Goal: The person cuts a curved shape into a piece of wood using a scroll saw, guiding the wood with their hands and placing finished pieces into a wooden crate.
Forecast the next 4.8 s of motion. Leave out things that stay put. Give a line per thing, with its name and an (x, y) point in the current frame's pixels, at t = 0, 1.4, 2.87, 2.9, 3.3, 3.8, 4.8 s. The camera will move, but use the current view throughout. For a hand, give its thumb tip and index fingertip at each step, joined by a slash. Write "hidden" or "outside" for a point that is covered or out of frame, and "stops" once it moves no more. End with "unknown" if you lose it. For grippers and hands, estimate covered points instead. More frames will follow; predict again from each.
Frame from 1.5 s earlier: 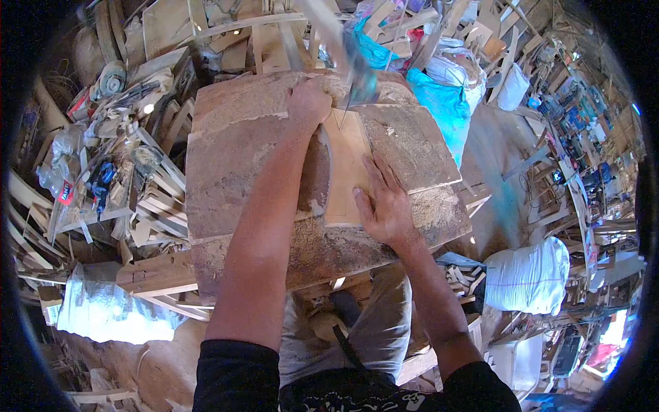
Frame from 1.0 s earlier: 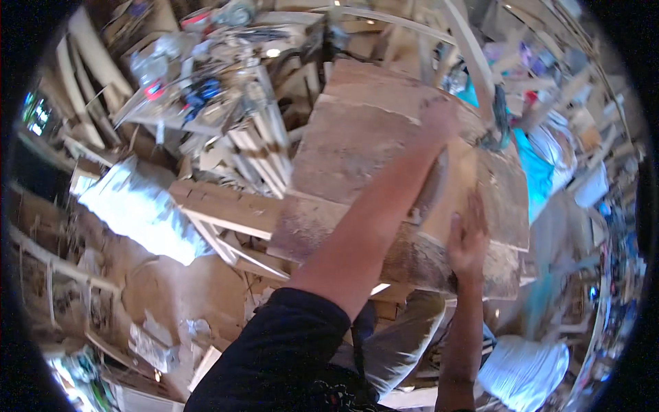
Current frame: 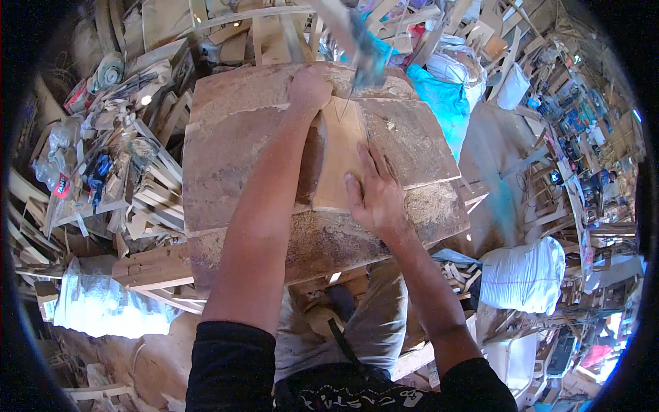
light curved wooden board: (341, 147) (335, 142) (328, 136) (330, 136) (328, 135) (314, 127) (310, 117)
left hand: (323, 83)/(326, 69) (325, 79)/(327, 69) (336, 74)/(339, 71) (333, 72)/(335, 69) (335, 70)/(336, 67) (325, 74)/(311, 66) (318, 70)/(307, 60)
right hand: (350, 178)/(364, 145) (340, 169)/(363, 140) (330, 161)/(357, 136) (328, 160)/(355, 135) (326, 161)/(350, 139) (316, 164)/(349, 142) (301, 163)/(324, 145)

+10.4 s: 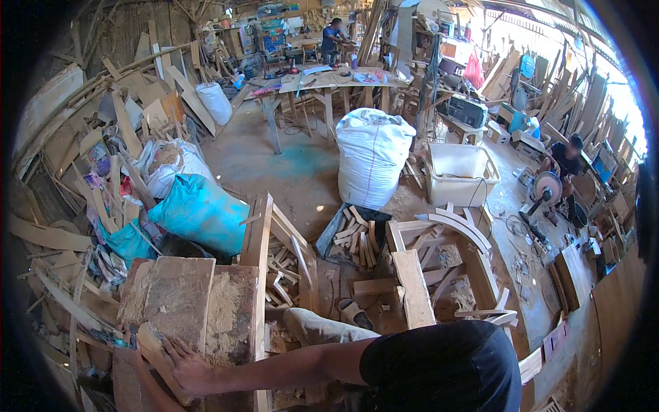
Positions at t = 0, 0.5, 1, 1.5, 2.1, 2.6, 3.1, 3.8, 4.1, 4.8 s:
light curved wooden board: (154, 355) (155, 354) (155, 355) (159, 371) (170, 350) (170, 348) (170, 344) stops
left hand: (124, 329)/(121, 327) (124, 328)/(121, 326) (125, 327)/(122, 324) (127, 344)/(124, 339) (127, 323)/(126, 321) (127, 329)/(128, 331) (124, 326)/(126, 329) (122, 327)/(124, 329) stops
right hand: (183, 383)/(168, 351) (182, 380)/(166, 348) (182, 381)/(169, 352) (182, 391)/(168, 364) (178, 360)/(162, 338) (179, 349)/(162, 337) (176, 345)/(160, 336) (173, 343)/(156, 336) stops

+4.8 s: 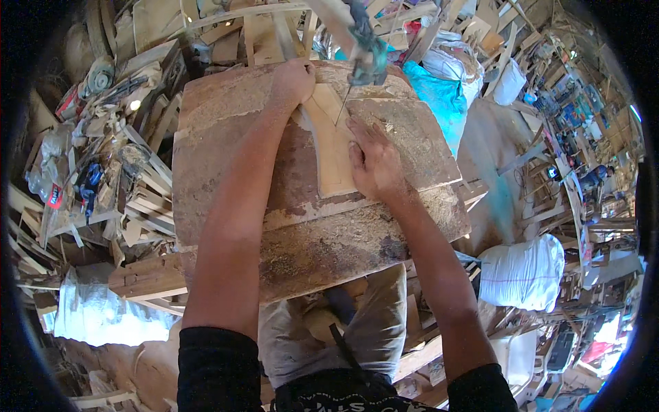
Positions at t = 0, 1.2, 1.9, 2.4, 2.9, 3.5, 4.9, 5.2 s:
left hand: (312, 67)/(307, 69) (326, 93)/(322, 91) (307, 93)/(298, 93) (312, 87)/(300, 91) (311, 84)/(301, 87) (314, 83)/(308, 82) (318, 77)/(319, 74) (321, 76)/(321, 75)
right hand: (354, 146)/(353, 122) (351, 138)/(355, 120) (354, 126)/(347, 109) (354, 124)/(349, 108) (355, 122)/(350, 108) stops

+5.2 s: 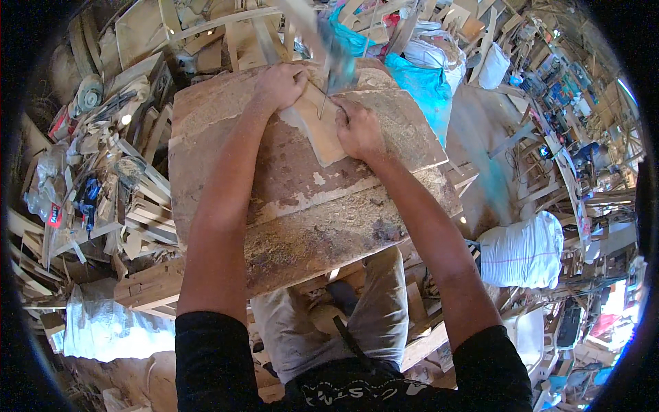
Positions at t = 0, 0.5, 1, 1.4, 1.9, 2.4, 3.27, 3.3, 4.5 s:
left hand: (304, 75)/(304, 73) (303, 74)/(302, 72) (297, 84)/(289, 71) (296, 87)/(283, 79) (296, 83)/(284, 81) (298, 80)/(287, 73) (302, 77)/(295, 70) (302, 77)/(295, 70) (299, 73)/(293, 69)
right hand: (341, 115)/(337, 100) (338, 114)/(334, 99) (334, 117)/(333, 99) (338, 120)/(335, 105) (336, 115)/(333, 100) (334, 112)/(335, 99) (331, 109)/(333, 97) stops

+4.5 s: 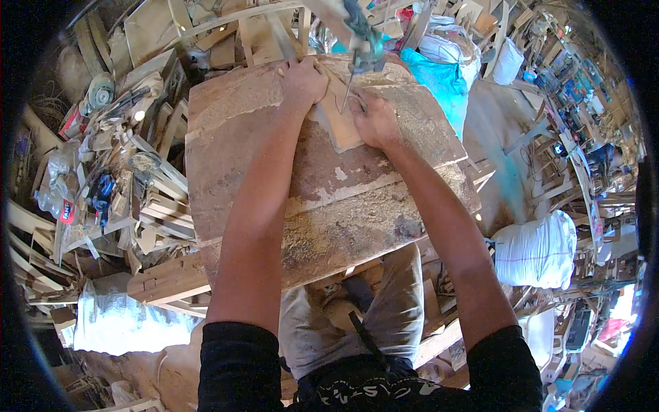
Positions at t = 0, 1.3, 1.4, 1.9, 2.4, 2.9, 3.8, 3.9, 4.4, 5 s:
light curved wooden board: (337, 105) (334, 101) (335, 101) (333, 101) (334, 99) (333, 96) (332, 94) stops
left hand: (318, 68)/(313, 63) (317, 62)/(309, 58) (318, 62)/(310, 57) (317, 61)/(307, 56) (318, 61)/(306, 55) (317, 60)/(305, 54) (316, 58)/(308, 50) stops
right hand: (351, 101)/(352, 89) (350, 99)/(355, 96) (352, 99)/(356, 94) (348, 97)/(352, 92) (349, 93)/(351, 84) (348, 94)/(352, 93) (348, 89)/(350, 87) stops

